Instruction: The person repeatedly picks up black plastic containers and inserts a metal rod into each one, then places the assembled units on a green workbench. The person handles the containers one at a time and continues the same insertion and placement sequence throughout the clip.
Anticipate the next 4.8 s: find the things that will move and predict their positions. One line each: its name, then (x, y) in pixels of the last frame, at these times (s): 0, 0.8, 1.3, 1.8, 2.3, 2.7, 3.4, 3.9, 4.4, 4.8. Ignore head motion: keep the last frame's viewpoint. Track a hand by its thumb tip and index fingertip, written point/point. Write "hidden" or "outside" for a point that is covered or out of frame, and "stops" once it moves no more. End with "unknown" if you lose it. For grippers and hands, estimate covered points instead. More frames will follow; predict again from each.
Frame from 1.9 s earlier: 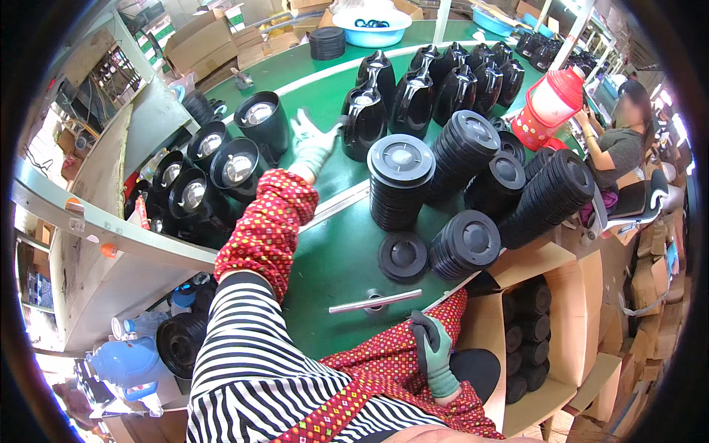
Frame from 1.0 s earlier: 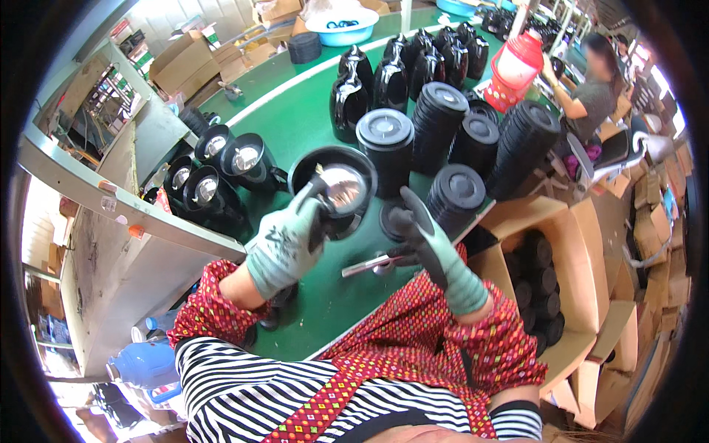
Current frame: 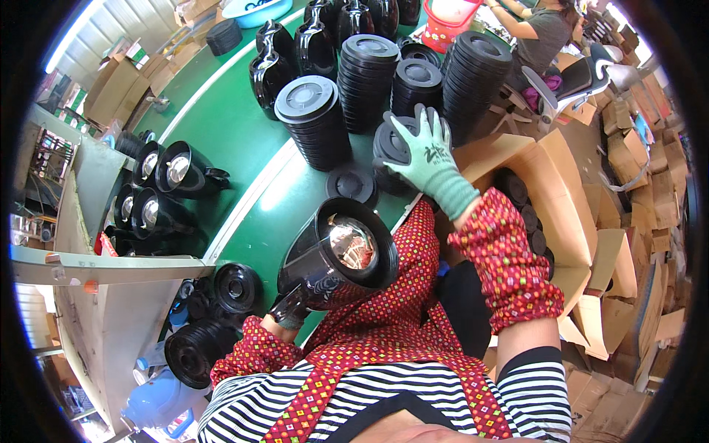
black plastic thermos jug: (336, 255) (385, 276) (409, 286) (438, 298) (438, 288) (430, 286) (443, 299) (444, 314) (477, 302) (480, 305)
black round screw-on base cap: (399, 141) (452, 279) (476, 297) (504, 316) (502, 304) (504, 297) (464, 255) (458, 282) (503, 261) (499, 265)
metal T-handle wrench: (347, 233) (347, 233) (347, 233) (347, 233) (347, 233) (347, 233) (347, 233) (352, 239) (484, 264) (482, 262)
left hand: (344, 272)/(363, 250) (385, 285)/(404, 267) (374, 264)/(372, 232) (386, 277)/(392, 250) (395, 275)/(399, 238) (402, 271)/(416, 267) (399, 350)/(430, 325) (328, 259)/(340, 227) (494, 283)/(503, 245) (499, 323)/(501, 304)
right hand: (386, 162)/(389, 113) (433, 325)/(452, 240) (491, 279)/(482, 246) (517, 292)/(498, 256) (501, 289)/(494, 252) (473, 334)/(499, 253) (482, 249)/(470, 246) (460, 294)/(458, 285) (464, 236)/(455, 223) (456, 256)/(460, 233)

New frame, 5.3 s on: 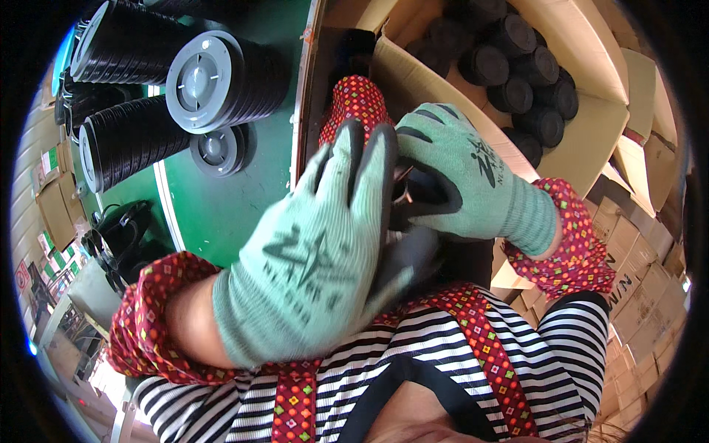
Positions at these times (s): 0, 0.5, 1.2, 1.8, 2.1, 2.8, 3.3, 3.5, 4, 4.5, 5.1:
black plastic thermos jug: (427, 271) (378, 271) (455, 228) hidden hidden (452, 233) (441, 243) (437, 247) (400, 242) (397, 264) (384, 282)
black round screw-on base cap: (419, 227) (372, 233) (446, 205) (364, 210) (375, 209) (444, 205) (395, 190) (431, 216) (406, 190) (423, 210) (378, 221)
metal T-handle wrench: (401, 188) (387, 178) (426, 172) (389, 183) (405, 190) (401, 162) (412, 187) (421, 182) (278, 156) (253, 174) (241, 167)
left hand: (372, 244)/(377, 125) (349, 179)/(366, 132) (398, 268)/(441, 227) (498, 260)/(514, 223) (467, 315)/(489, 287) (412, 331)/(413, 287) (351, 351)/(345, 306) (327, 300)/(347, 265) (215, 206)/(234, 185) (229, 225)/(210, 215) (338, 208)/(361, 171)
right hand: (398, 215)/(383, 155) (419, 216)/(409, 142) (318, 180)/(287, 183) (336, 178)/(327, 190) (384, 177)/(369, 164) (384, 141)/(371, 127) (413, 167)/(422, 159) (416, 151)/(410, 129) (418, 159)/(396, 126) (425, 253)/(426, 181) (500, 201)/(451, 160)

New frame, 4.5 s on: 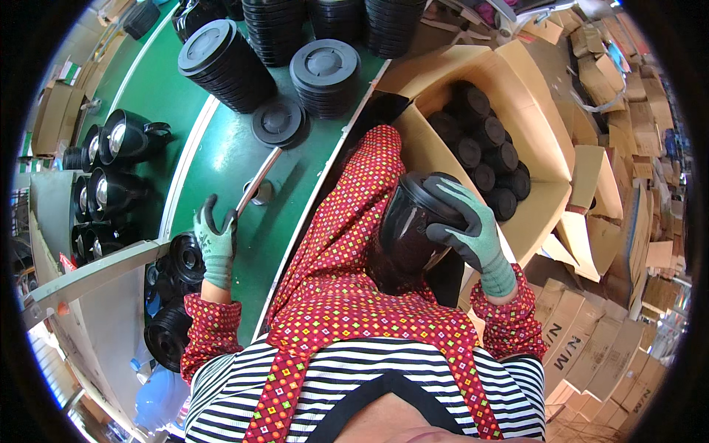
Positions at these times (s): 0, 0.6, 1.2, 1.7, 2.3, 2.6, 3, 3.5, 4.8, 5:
black plastic thermos jug: (410, 238) (395, 256) (388, 241) (412, 226) (414, 216) (414, 224) (454, 208) (422, 226) (364, 243) (328, 271)
black round screw-on base cap: (432, 199) (402, 201) (389, 192) (420, 194) (422, 183) (420, 188) (462, 177) (443, 183) (443, 264) (399, 334)
left hand: (227, 212)/(213, 195) (375, 186)/(391, 171) (341, 156)/(363, 169) (235, 127)/(262, 80) (354, 145)/(374, 105) (360, 150)/(373, 110) (289, 185)/(247, 42) (395, 216)/(367, 133) (357, 234)/(367, 202) (335, 261)/(353, 222)
right hand: (427, 239)/(432, 187) (483, 191)/(452, 170) (433, 184)/(406, 170) (553, 181)/(539, 150) (512, 176)/(530, 150) (448, 188)/(449, 149) (514, 151)/(486, 125) (428, 200)/(395, 161) (415, 277)/(434, 192) (373, 351)/(378, 250)

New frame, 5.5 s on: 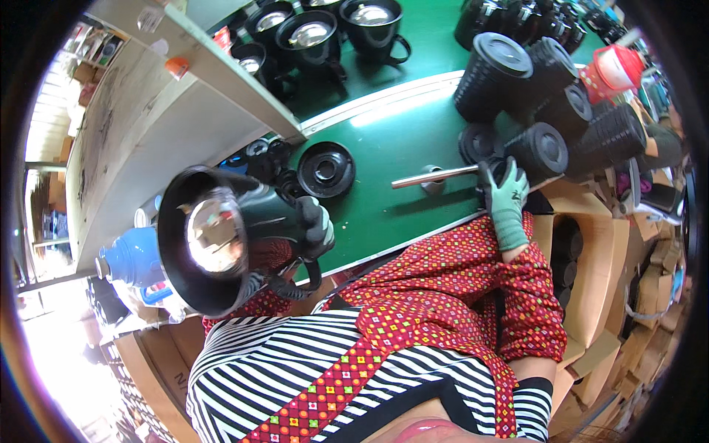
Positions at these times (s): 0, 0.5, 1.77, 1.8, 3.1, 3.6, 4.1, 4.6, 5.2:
black plastic thermos jug: (235, 236) (243, 251) (515, 272) (515, 272) (546, 303) (553, 344) (531, 346) (511, 318) (526, 312)
black round screw-on base cap: (326, 169) (334, 178) (590, 323) (590, 323) (564, 328) (570, 369) (550, 373) (523, 342) (533, 327)
left hand: (363, 215)/(371, 193) (360, 204)/(364, 181) (462, 237)/(476, 232) (460, 237)/(474, 233) (519, 268)/(541, 236) (506, 313)/(542, 265) (478, 283)/(514, 223) (494, 260)/(500, 228) (504, 270)/(540, 252)
right hand: (481, 168)/(511, 153) (353, 172)/(364, 169) (550, 334)/(588, 282) (548, 336)/(589, 283) (574, 311)/(556, 278) (554, 337)/(587, 305) (537, 368)/(565, 296) (547, 312)/(518, 275) (544, 293)/(542, 269)

